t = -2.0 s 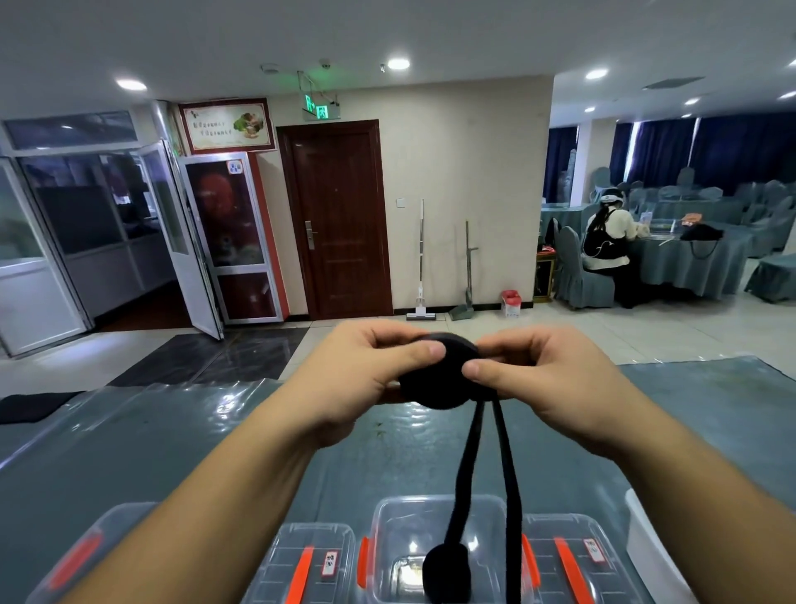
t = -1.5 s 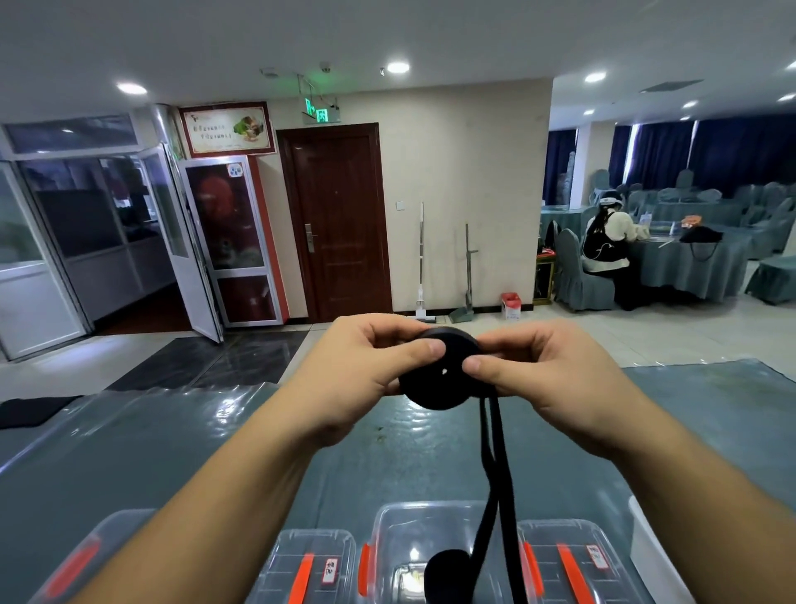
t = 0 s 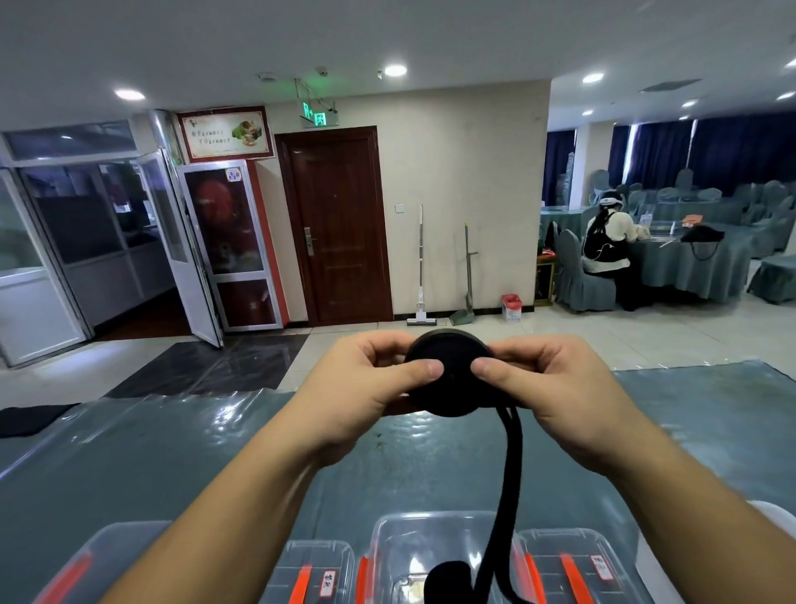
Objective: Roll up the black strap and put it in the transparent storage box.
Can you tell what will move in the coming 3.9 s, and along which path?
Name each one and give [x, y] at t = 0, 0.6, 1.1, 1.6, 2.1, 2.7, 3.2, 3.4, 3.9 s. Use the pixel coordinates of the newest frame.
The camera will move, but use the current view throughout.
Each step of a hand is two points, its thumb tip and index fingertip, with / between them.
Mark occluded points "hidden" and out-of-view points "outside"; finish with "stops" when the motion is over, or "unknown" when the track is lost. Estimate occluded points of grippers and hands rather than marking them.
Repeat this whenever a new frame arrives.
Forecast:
black strap: [449, 375] [444, 394] [435, 378] [439, 394] [440, 382] [448, 389] [443, 399] [449, 389] [447, 401]
left hand: [439, 372]/[442, 357] [437, 384]/[450, 368] [436, 365]/[445, 346] [444, 372]/[447, 363] [436, 366]/[443, 353] [443, 369]/[450, 365] [445, 378]/[453, 368] [440, 369]/[448, 363] [452, 386]/[455, 372]
right hand: [479, 365]/[458, 349] [464, 375]/[446, 368] [463, 351]/[440, 344] [465, 372]/[441, 364] [472, 365]/[450, 350] [478, 378]/[457, 367] [472, 377]/[454, 364] [486, 373]/[460, 360] [474, 381]/[454, 373]

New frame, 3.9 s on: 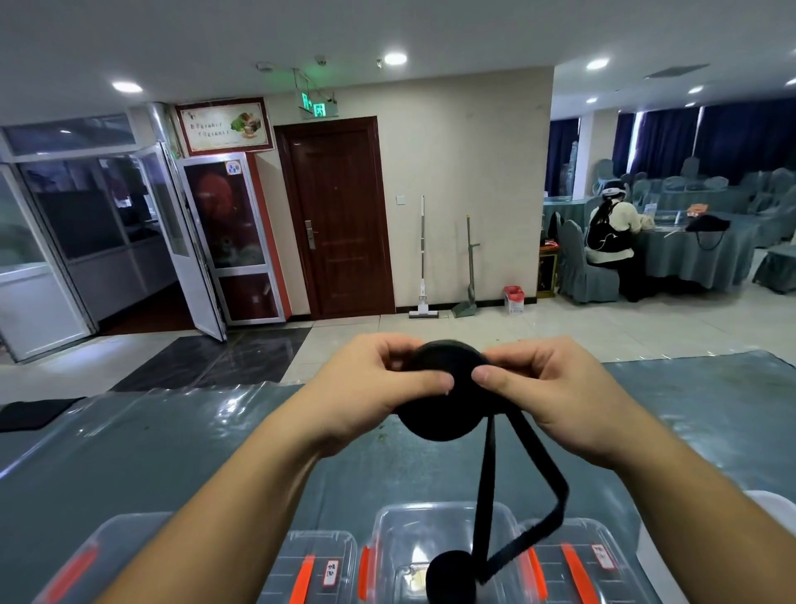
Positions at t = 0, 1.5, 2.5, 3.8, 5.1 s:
black strap: [445, 394] [448, 400] [456, 411] [450, 411] [396, 374]
left hand: [450, 379]/[453, 364] [443, 381]/[458, 340] [453, 393]/[479, 352] [454, 389]/[472, 349] [397, 351]/[402, 318]
right hand: [473, 373]/[452, 365] [475, 380]/[460, 373] [485, 379]/[468, 365] [481, 381]/[463, 364] [501, 433]/[505, 425]

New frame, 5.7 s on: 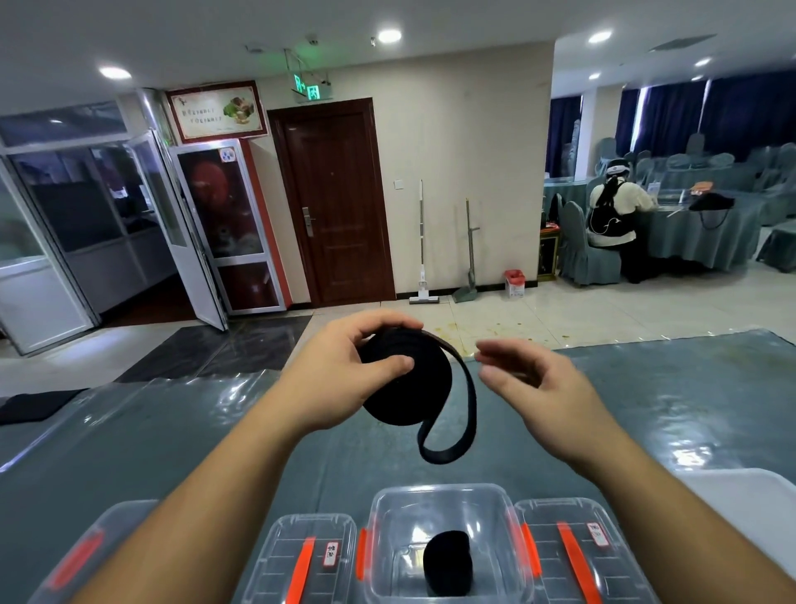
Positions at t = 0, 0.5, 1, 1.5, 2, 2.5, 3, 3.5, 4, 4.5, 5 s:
black strap: [410, 379] [430, 415] [439, 405] [434, 401] [432, 388] [425, 374] [437, 372] [443, 391] [444, 385] [449, 399] [467, 443]
left hand: [408, 359]/[422, 325] [431, 396]/[440, 371] [439, 379]/[444, 369] [437, 371]/[443, 365] [431, 356]/[437, 352] [424, 350]/[428, 347] [433, 348]/[438, 343] [438, 366]/[441, 360] [430, 362]/[435, 354] [442, 375]/[436, 343] [458, 423]/[452, 400]
right hand: [481, 369]/[477, 342] [450, 385]/[441, 385] [463, 373]/[449, 368] [469, 376]/[450, 364] [472, 358]/[454, 337] [469, 356]/[466, 332] [474, 349]/[472, 325] [477, 353]/[470, 338] [478, 359]/[475, 338] [483, 375]/[477, 350] [494, 423]/[493, 403]

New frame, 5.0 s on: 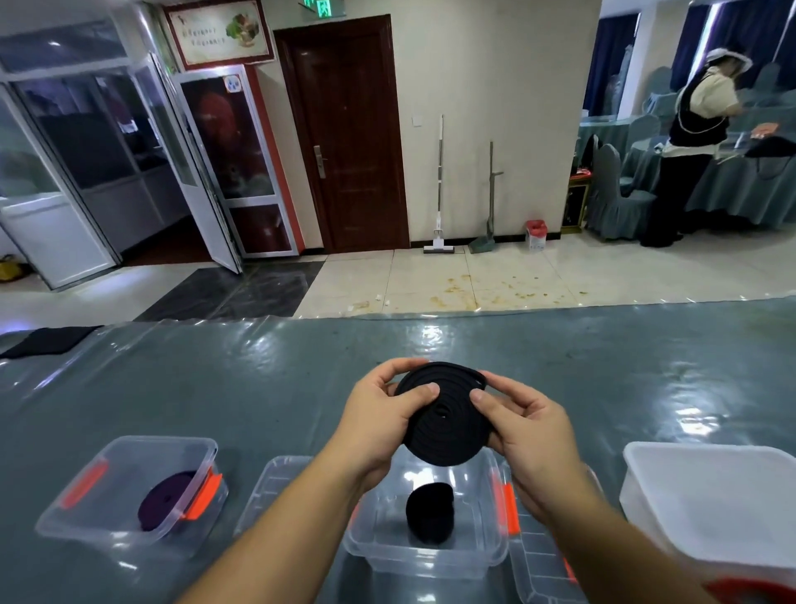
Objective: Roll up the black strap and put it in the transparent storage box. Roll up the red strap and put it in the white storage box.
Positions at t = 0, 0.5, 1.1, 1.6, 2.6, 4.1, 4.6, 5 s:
black strap: [443, 413] [431, 472] [435, 529] [433, 511] [431, 516] [467, 507] stops
red strap: [750, 592] [750, 592] [750, 592] [750, 592] [750, 592] outside outside outside
left hand: [436, 393]/[431, 367] [425, 451]/[421, 430] [420, 522]/[416, 502] [414, 502]/[412, 488] [411, 509]/[411, 518] outside outside outside
right hand: [475, 395]/[477, 372] [456, 464]/[452, 449] [456, 509]/[456, 501] [451, 493]/[449, 487] [449, 506]/[454, 512] outside outside outside

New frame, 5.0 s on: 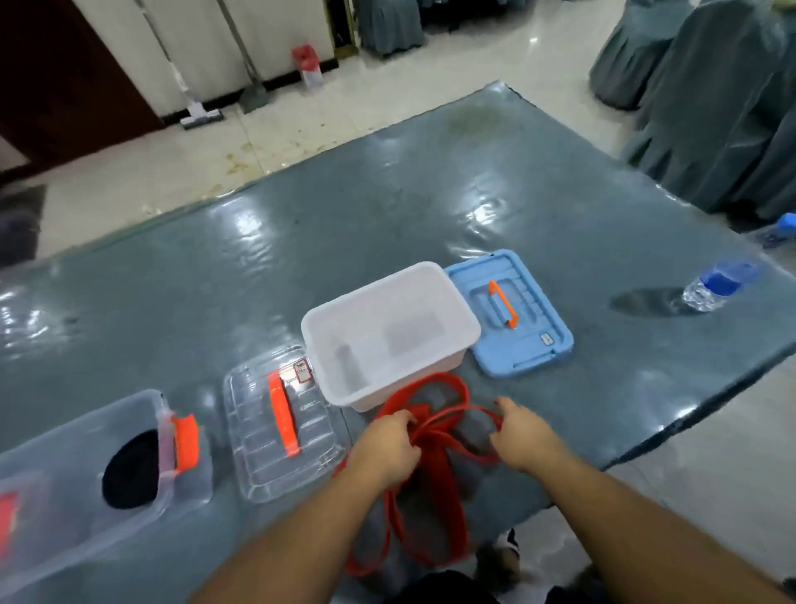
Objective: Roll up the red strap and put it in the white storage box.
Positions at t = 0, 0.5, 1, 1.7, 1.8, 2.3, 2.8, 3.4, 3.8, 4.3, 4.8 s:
red strap: [424, 461] [426, 446] [427, 425] [380, 274] [379, 232] [426, 92] [390, 153] [387, 175] [388, 128] [393, 151] [402, 139]
left hand: [413, 443]/[417, 420] [410, 450]/[412, 432] [431, 355]/[449, 297] [303, 24]/outside outside unknown
right hand: [493, 433]/[498, 408] [511, 389]/[497, 374] [461, 311]/[416, 273] outside outside unknown

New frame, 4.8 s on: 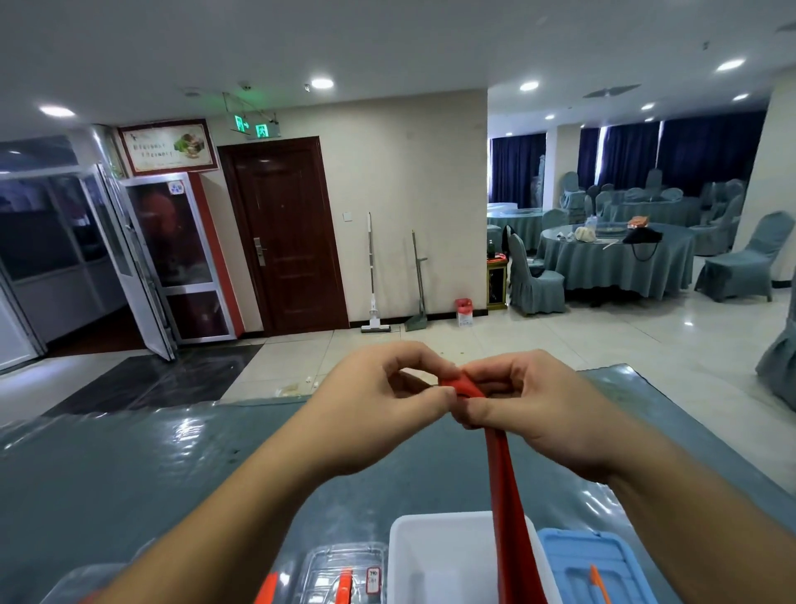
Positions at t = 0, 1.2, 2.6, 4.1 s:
red strap: [488, 430] [474, 415] [443, 383] [450, 384]
left hand: [460, 395]/[461, 375] [458, 381]/[450, 354] [435, 369]/[437, 352] [447, 376]/[447, 353]
right hand: [451, 407]/[433, 386] [462, 374]/[461, 342] [452, 391]/[442, 350] [458, 395]/[444, 342]

